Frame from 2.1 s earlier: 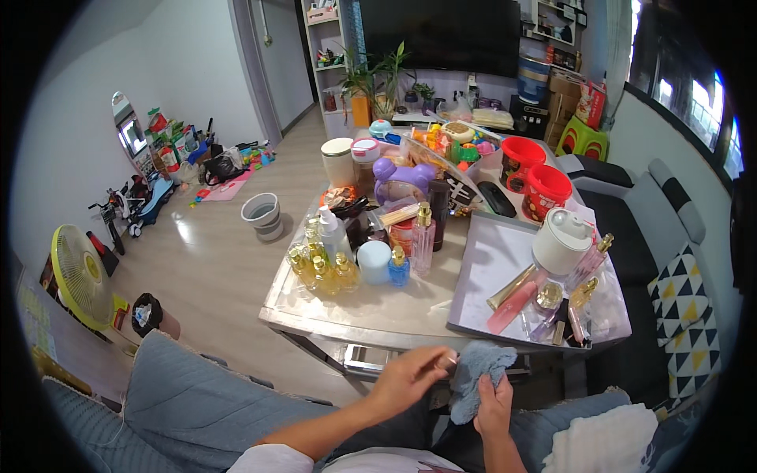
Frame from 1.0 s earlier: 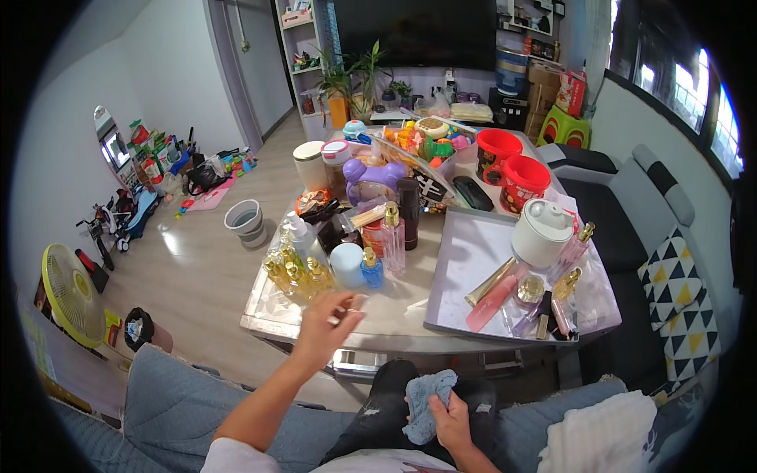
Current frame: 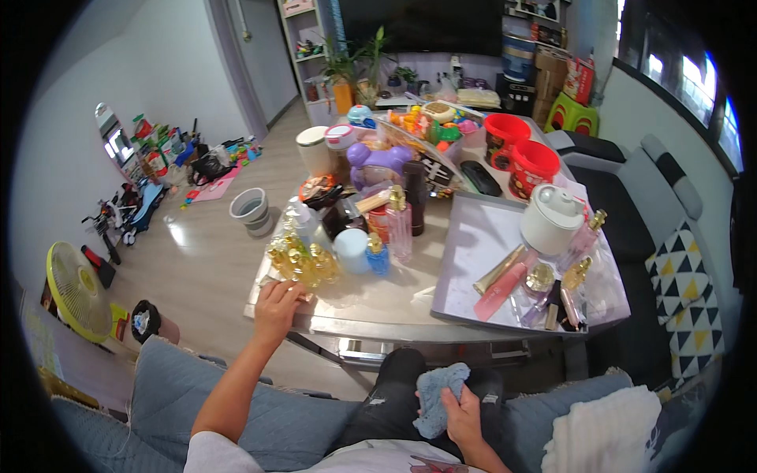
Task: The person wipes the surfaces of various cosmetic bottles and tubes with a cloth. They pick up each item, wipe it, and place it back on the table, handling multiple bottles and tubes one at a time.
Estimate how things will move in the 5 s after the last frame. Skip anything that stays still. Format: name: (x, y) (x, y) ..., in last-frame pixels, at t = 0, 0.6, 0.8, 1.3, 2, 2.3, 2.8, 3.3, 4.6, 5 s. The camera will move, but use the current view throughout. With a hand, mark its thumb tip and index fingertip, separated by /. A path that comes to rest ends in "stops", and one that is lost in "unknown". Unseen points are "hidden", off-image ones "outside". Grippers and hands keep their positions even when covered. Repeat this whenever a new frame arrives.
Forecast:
blue cloth: (438, 395) (437, 395) (445, 398) (441, 398) (443, 396) (481, 368) (492, 326) (516, 316) (451, 358) (416, 365)
pink and gold cosmetic tube pair: (500, 284) (500, 284) (501, 269) (500, 267) (493, 264) (491, 277) (477, 304) (465, 345) (426, 358) (389, 336)
left hand: (296, 304)/(299, 289) (480, 295)/(485, 274) (495, 291)/(495, 258) (491, 285)/(486, 269) (486, 275)/(480, 267) (477, 292)/(479, 284) (463, 341)/(464, 312) (452, 370)/(454, 334) (423, 381)/(417, 361) (387, 358)/(391, 339)
right hand: (442, 389)/(433, 379) (441, 391)/(431, 389) (448, 393)/(438, 391) (444, 393)/(435, 391) (448, 390)/(438, 384) (495, 364)/(485, 347) (467, 336)/(470, 332) (487, 344)/(492, 329) (425, 376)/(424, 371) (397, 396)/(395, 377)

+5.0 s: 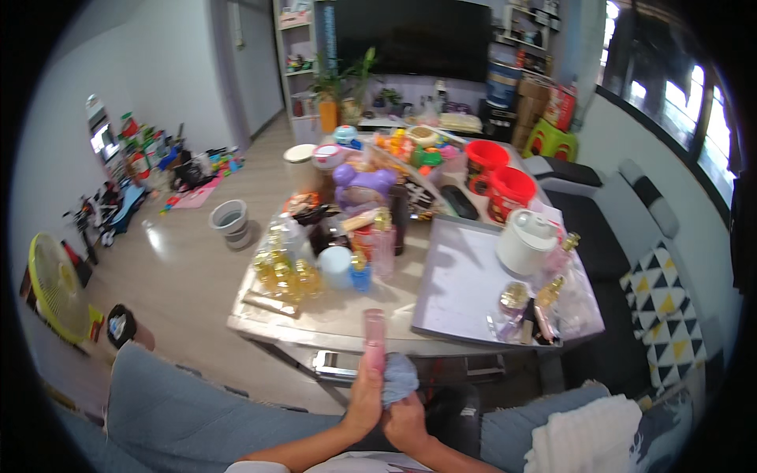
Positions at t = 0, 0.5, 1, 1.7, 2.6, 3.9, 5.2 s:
blue cloth: (399, 377) (380, 395) (399, 397) (400, 399) (398, 401) (411, 401) (469, 398)
pink and gold cosmetic tube pair: (374, 349) (371, 331) (293, 321) (282, 314) (283, 313) (276, 314) (276, 314)
glass jar with gold lid: (513, 297) (513, 297) (513, 297) (513, 297) (513, 297) (513, 297) (482, 302)
left hand: (372, 370)/(375, 352) (372, 351)/(370, 330) (289, 339)/(281, 307) (278, 330)/(280, 298) (272, 313)/(263, 293) (383, 339)/(388, 320) (488, 324)/(485, 285)
right hand: (380, 407)/(379, 389) (372, 423)/(369, 408) (399, 406)/(401, 402) (403, 407)/(402, 400) (402, 407)/(401, 402) (410, 407)/(411, 404) (475, 405)/(472, 398)

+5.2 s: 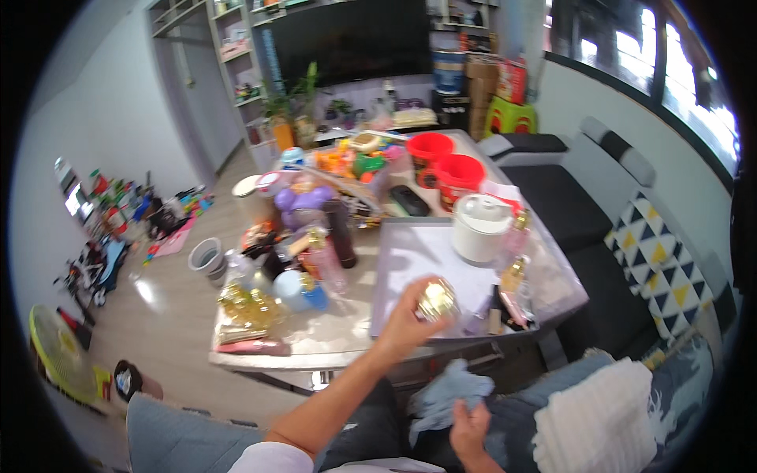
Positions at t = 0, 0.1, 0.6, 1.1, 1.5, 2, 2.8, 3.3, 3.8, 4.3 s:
blue cloth: (447, 396) (475, 381) (416, 397) (426, 377) (410, 405) (410, 375) (390, 390) (426, 400) stops
glass jar with gold lid: (435, 300) (437, 337) (408, 407) (396, 398) (382, 382) (385, 386) (376, 401) (318, 344) (305, 323) (301, 317)
left hand: (447, 321)/(438, 281) (445, 356)/(441, 315) (417, 424)/(424, 393) (412, 410)/(394, 375) (400, 397)/(379, 358) (403, 402)/(388, 363) (398, 413)/(398, 388) (338, 358)/(313, 328) (318, 333)/(293, 307) (310, 328)/(285, 299)
right hand: (454, 402)/(451, 396) (462, 397)/(459, 388) (407, 418)/(413, 401) (426, 399)/(414, 389) (413, 393)/(403, 387) (411, 378)/(395, 375) (389, 412)/(392, 390) (432, 396)/(419, 389) stops

